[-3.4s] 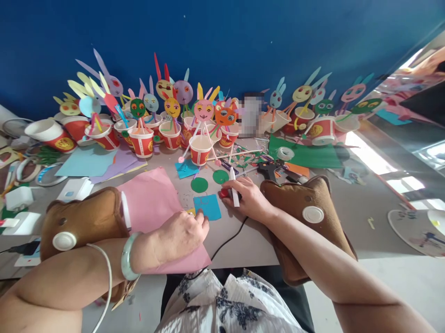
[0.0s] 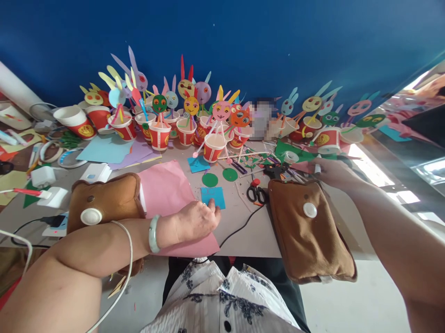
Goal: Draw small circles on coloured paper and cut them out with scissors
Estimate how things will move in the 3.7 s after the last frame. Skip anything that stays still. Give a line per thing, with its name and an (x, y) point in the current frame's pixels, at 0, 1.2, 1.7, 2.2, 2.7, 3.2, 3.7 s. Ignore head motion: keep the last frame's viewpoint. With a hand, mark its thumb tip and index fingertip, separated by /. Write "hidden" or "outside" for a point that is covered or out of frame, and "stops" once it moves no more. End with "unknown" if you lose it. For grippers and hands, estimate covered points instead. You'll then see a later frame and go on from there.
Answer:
white marker pen: (318, 166) (351, 169) (313, 188) (269, 211) (243, 211) (245, 211) (244, 217)
orange paper piece: (301, 167) (319, 169) (285, 181) (246, 195) (241, 194) (237, 194) (239, 199)
right hand: (312, 172)/(309, 169) (330, 163)/(334, 168) unknown

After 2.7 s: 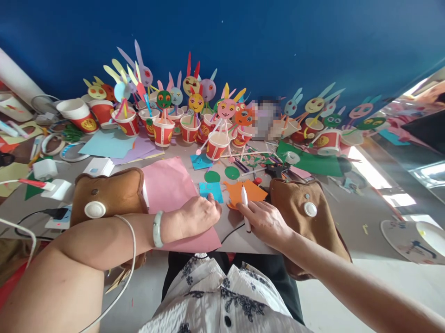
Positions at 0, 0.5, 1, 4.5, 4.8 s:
white marker pen: (245, 209) (247, 209) (246, 215) (252, 225) (250, 221)
orange paper piece: (245, 192) (239, 192) (242, 197) (324, 170) (324, 170)
small pink paper square: (300, 172) (300, 172) (300, 172) (235, 207) (234, 205)
right hand: (248, 211)/(239, 209) (246, 211)/(239, 210) (251, 217)/(235, 213) (247, 224)/(238, 226) (248, 219)/(240, 221)

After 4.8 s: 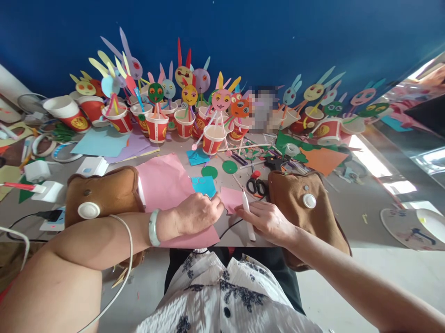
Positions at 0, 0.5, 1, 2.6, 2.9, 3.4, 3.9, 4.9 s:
white marker pen: (248, 216) (266, 196) (275, 192) hidden (241, 176) (238, 176) (245, 172) (251, 175)
small red cap: (256, 174) (256, 174) (256, 174) hidden (230, 183) stops
small pink paper square: (232, 200) (234, 195) (239, 189) (232, 201) (232, 202) (230, 204) (236, 199) (230, 197)
left hand: (209, 206)/(215, 206) (211, 205)/(222, 199) (208, 208)/(211, 211) (223, 225)/(220, 211) (223, 224)/(223, 210) (211, 211)/(214, 216) (220, 205)/(224, 209) (220, 191)/(221, 183)
right hand: (245, 213)/(238, 216) (246, 201)/(252, 198) (251, 195)/(258, 190) unknown

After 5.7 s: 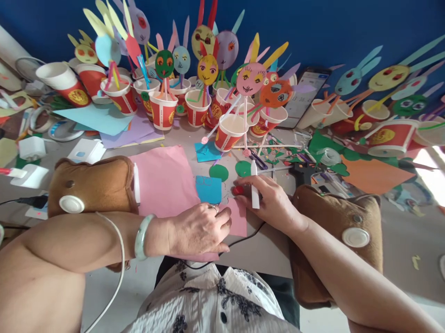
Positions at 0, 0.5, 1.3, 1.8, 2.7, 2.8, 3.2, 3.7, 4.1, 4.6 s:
white marker pen: (254, 185) (259, 191) (252, 193) (253, 194) (256, 192) (260, 189) (265, 187) (252, 195) stops
small red cap: (238, 191) (238, 197) (233, 201) (233, 200) (234, 198) (237, 195) (240, 194) (231, 200) stops
left hand: (228, 251)/(222, 226) (227, 251)/(225, 223) (226, 250)/(219, 225) (218, 237)/(220, 229) (213, 232)/(220, 223) (215, 233)/(220, 224) (214, 233)/(217, 225) (215, 233)/(217, 225) stops
right hand: (241, 194)/(239, 186) (239, 200)/(240, 191) (237, 206)/(234, 195) (237, 205)/(236, 196) (239, 202)/(239, 193) (241, 198)/(242, 189) (242, 198)/(245, 185) (236, 205)/(234, 195) stops

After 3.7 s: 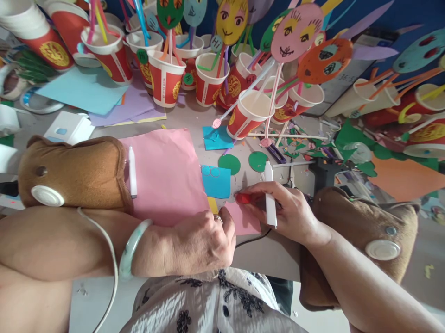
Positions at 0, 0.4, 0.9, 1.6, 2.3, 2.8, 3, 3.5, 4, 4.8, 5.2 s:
white marker pen: (270, 194) (269, 196) (268, 197) (268, 197) (293, 187) (269, 173) (263, 174) (256, 174) (258, 175) (283, 190) (288, 206)
left hand: (222, 234)/(224, 224) (222, 233)/(224, 224) (225, 232)/(230, 223) (223, 232)/(237, 220) (225, 228)/(227, 220) (225, 228)/(230, 220) (227, 230)/(229, 221) (223, 230)/(227, 222) (224, 231)/(228, 226) (221, 236)/(228, 232) (215, 229)/(233, 220)
right hand: (248, 204)/(248, 193) (246, 205)/(246, 194) (249, 205)/(246, 194) (253, 204)/(246, 194) (278, 184)/(261, 177) (251, 183)/(246, 186) (244, 185)/(242, 191) (239, 184)/(243, 194) (242, 185)/(243, 192) (252, 192)/(257, 199) (257, 197)/(266, 207)

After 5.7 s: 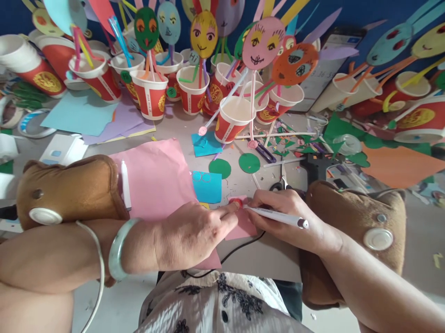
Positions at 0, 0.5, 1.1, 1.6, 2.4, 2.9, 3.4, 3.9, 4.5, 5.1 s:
white marker pen: (277, 216) (290, 229) (263, 251) (266, 253) (265, 255) (263, 257) (280, 211) (260, 204) (245, 209) (270, 199)
small red cap: (236, 203) (235, 203) (236, 203) (236, 203) (236, 204) (236, 204) (237, 203) hidden hidden (244, 195)
left hand: (214, 223)/(236, 216) (213, 219)/(243, 210) (216, 217)/(229, 217) (211, 216)/(231, 216) (215, 216)/(238, 208) (213, 215)/(238, 209) (217, 216)/(232, 216) (217, 217)/(225, 224) (223, 236)/(228, 230) (210, 233)/(213, 234)
right hand: (247, 208)/(261, 218) (253, 222)/(255, 224) (243, 227)/(248, 234) (244, 231)/(251, 238) (243, 228)/(246, 232) (240, 229)/(246, 236) (261, 205)/(249, 199) (247, 216)/(236, 203) (231, 219)/(220, 205) (247, 202)/(242, 193)

